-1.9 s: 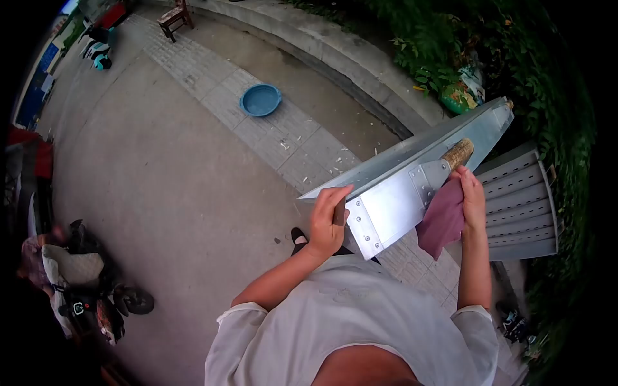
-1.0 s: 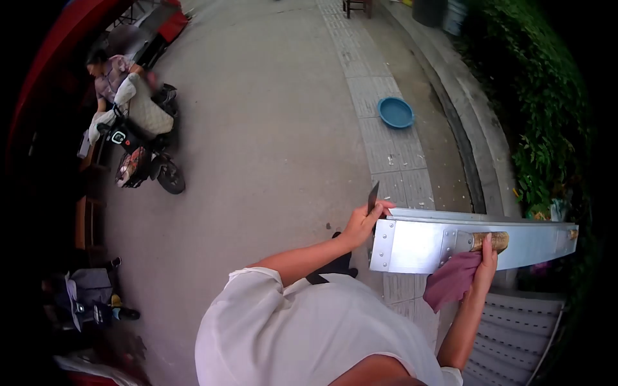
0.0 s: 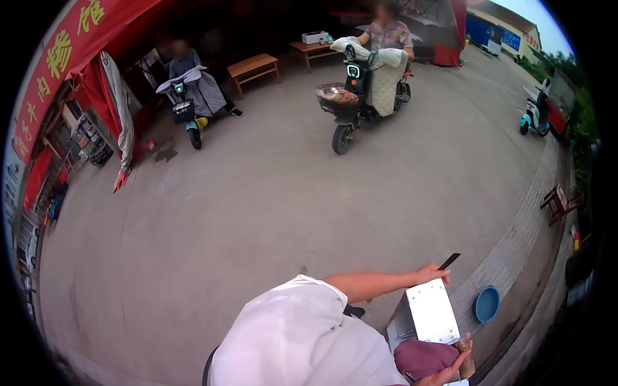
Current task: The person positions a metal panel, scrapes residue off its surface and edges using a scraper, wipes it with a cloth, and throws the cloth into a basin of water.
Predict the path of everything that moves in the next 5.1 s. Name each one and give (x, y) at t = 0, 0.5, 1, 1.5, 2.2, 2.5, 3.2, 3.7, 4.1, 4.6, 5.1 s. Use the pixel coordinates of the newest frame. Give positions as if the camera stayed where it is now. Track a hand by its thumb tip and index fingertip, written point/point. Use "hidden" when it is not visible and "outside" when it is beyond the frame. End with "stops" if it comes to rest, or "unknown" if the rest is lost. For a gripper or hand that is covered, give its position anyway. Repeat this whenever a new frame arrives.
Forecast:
large slotted metal tray with wooden handles: (425, 333) (420, 324) (420, 312) (430, 310) (455, 349) (469, 371) (464, 375) (477, 372) (474, 374) (466, 370) (464, 380)
wooden-handled scraper: (444, 266) (423, 256) (419, 247) (418, 248) (427, 297) (434, 341) (440, 380) (476, 368) (502, 347) (544, 346) hidden
mauve cloth: (424, 359) (411, 351) (415, 338) (427, 338) (458, 369) outside outside outside hidden hidden hidden
left hand: (449, 271)/(445, 284) (428, 262)/(426, 275) (424, 252)/(424, 264) (424, 252)/(424, 265) (437, 300)/(440, 307) (440, 347)/(441, 354) outside (479, 372)/(471, 384) (504, 355)/(496, 360) unknown
right hand: (463, 343)/(455, 340) (456, 334)/(453, 323) (460, 315)/(456, 304) (470, 312)/(464, 302) (500, 342)/(491, 334) (503, 371)/(499, 367) outside/(503, 385) (526, 365)/(518, 380) unknown

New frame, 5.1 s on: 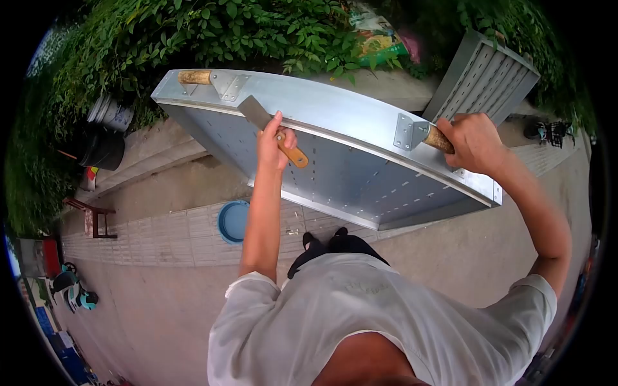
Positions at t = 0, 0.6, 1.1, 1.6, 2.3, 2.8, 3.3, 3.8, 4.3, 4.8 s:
large slotted metal tray with wooden handles: (333, 164) (340, 97) (352, 86) (352, 82) (355, 70) stops
wooden-handled scraper: (272, 131) (303, 54) (333, 44) (334, 27) (352, 44) outside hidden hidden hidden hidden
mauve cloth: hidden hidden hidden (451, 106) (445, 160) (426, 92) (420, 36) (410, 97) (403, 87) (434, 51)
left hand: (278, 112)/(281, 124) (305, 39)/(309, 46) (332, 29)/(337, 37) (334, 13)/(334, 20) (363, 41)/(362, 44) outside (390, 8)/(389, 6) stops
right hand: (455, 152)/(450, 130) (446, 29)/(438, 16) (438, 30)/(434, 21) (470, 105)/(456, 106) (451, 163)/(451, 163) (429, 93)/(430, 93) (405, 34)/(413, 33) (417, 97)/(420, 99) (407, 86)/(411, 89) (425, 51)/(434, 51)

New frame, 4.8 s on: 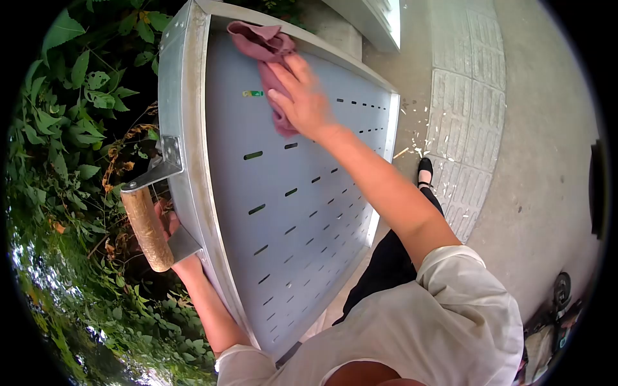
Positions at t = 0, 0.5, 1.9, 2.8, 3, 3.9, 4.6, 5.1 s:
mauve cloth: (270, 63) (273, 66) (341, 149) (369, 111) (368, 112) (316, 224) (329, 220) (384, 217)
right hand: (272, 96)/(271, 67) (241, 93)/(252, 59) (325, 168)/(330, 146) (365, 103)/(368, 98) (364, 100)/(364, 97) (304, 231)/(312, 212) (317, 218)/(323, 199) (390, 208)/(385, 195)

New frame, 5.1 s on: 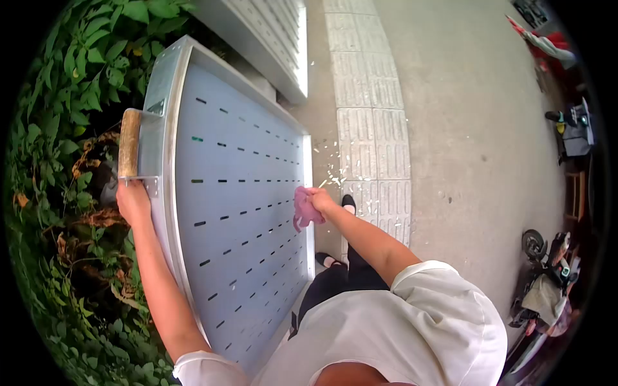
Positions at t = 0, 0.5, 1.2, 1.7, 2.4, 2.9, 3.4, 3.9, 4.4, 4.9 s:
mauve cloth: (305, 208) (366, 254) (425, 297) (412, 305) (412, 304) (409, 300) (418, 279) (363, 176) (215, 106) (233, 104)

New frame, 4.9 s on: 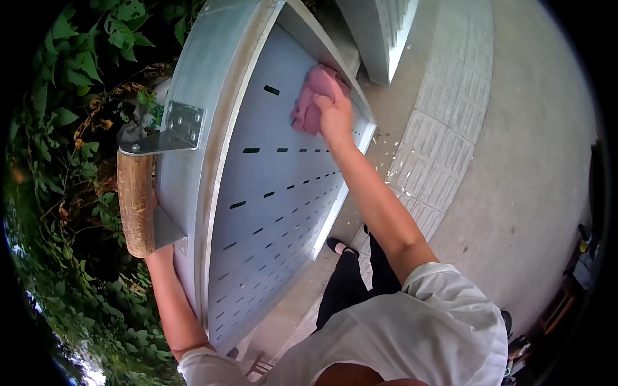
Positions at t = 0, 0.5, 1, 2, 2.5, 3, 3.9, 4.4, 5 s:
wooden-handled scraper: hidden hidden hidden (177, 350) (180, 349) (187, 352) stops
mauve cloth: (317, 98) (248, 206) (265, 236) (226, 306) (244, 305) (220, 348) (238, 338) (253, 323) (242, 301)
left hand: (155, 189)/(147, 174) (155, 194)/(144, 179) (136, 216)/(134, 205) (185, 354)/(177, 353) (185, 352)/(181, 351) (191, 354)/(184, 351) stops
right hand: (317, 99)/(321, 75) (255, 234)/(230, 226) (262, 233)/(257, 208) (231, 309)/(217, 308) (239, 304)/(237, 295) (211, 351)/(205, 339) (233, 339)/(231, 332) (249, 321)/(244, 317) (242, 304)/(236, 298)

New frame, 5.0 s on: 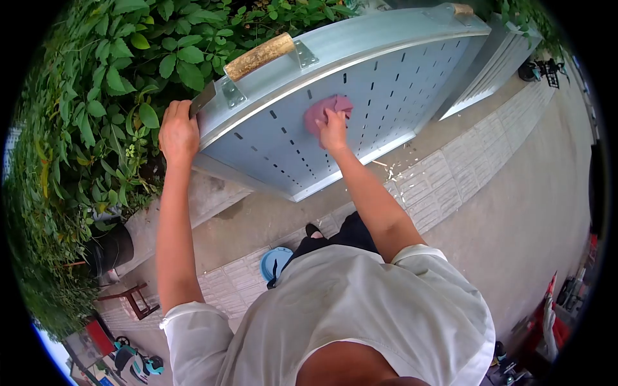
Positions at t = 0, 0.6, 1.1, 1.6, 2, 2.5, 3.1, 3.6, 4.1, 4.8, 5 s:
wooden-handled scraper: (196, 106) (191, 110) (187, 105) (349, 85) (423, 81) (362, 271) (443, 266) (409, 250) (427, 261) (437, 261) (431, 284)
mauve cloth: (325, 114) (381, 86) (369, 88) (408, 94) (455, 141) (427, 60) (421, 78) (465, 145) (448, 174) (440, 160) (429, 167)
left hand: (190, 116)/(189, 104) (186, 116)/(187, 103) (184, 114)/(184, 101) (331, 80)/(337, 50) (422, 83)/(418, 67) (372, 275)/(369, 273) (449, 260)/(450, 260) (414, 251)/(416, 254) (433, 263)/(432, 263) (440, 266)/(440, 268) (436, 288)/(437, 288)
right hand: (318, 120)/(325, 107) (373, 88)/(380, 82) (357, 91)/(365, 84) (409, 85)/(407, 80) (450, 132)/(448, 128) (429, 52)/(427, 47) (418, 71)/(414, 59) (462, 136)/(460, 132) (450, 166)/(445, 162) (439, 155)/(436, 151) (429, 158)/(426, 154)

